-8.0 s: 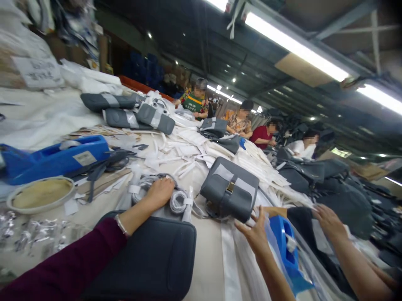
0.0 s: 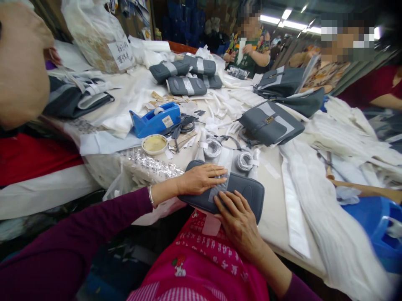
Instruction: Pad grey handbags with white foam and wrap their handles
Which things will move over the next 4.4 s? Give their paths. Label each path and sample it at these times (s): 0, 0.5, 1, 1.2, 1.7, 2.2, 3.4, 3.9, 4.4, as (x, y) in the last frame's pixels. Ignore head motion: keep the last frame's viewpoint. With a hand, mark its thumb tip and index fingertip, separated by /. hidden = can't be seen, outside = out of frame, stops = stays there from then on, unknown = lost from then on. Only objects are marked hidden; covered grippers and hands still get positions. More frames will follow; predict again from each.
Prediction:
translucent white foam band: (220, 180) (217, 188) (215, 190) (216, 191) (217, 188) (218, 184) hidden hidden (221, 189)
left hand: (213, 186)/(227, 182) (211, 199)/(225, 194) (210, 203)/(224, 196) (211, 203)/(224, 195) (205, 203)/(213, 202) (205, 202)/(216, 196) unknown
right hand: (219, 214)/(215, 198) (222, 232)/(210, 225) (214, 243)/(204, 241) (212, 249)/(200, 249) (221, 184)/(218, 189) (220, 184)/(220, 187) outside outside (382, 250)/(371, 246)

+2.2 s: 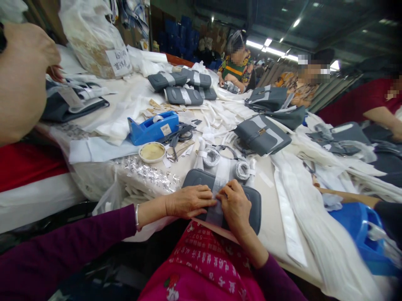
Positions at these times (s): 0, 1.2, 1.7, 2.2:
right hand: (221, 194)/(221, 197) (390, 237)/(388, 243) outside/(400, 277) (370, 255)/(361, 252)

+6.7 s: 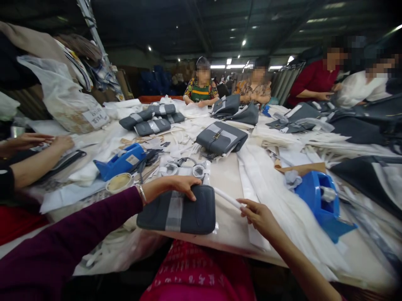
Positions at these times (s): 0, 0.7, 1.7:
narrow white foam sleeve: (228, 199) (218, 198) (217, 202)
right hand: (240, 208)/(236, 203) (220, 204)/(213, 201) (216, 204)/(214, 199)

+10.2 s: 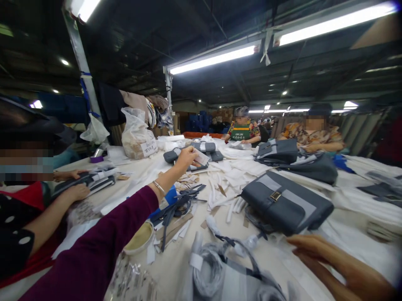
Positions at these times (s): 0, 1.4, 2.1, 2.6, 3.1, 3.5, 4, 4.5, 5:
grey handbag with coiled straps: (229, 288) (229, 288) (229, 288) (229, 288) (229, 288) (229, 288) outside outside outside
white card label: (201, 157) hidden outside hidden hidden hidden hidden hidden hidden
small hang tag on string: hidden hidden hidden hidden hidden hidden outside (301, 283) (287, 259)

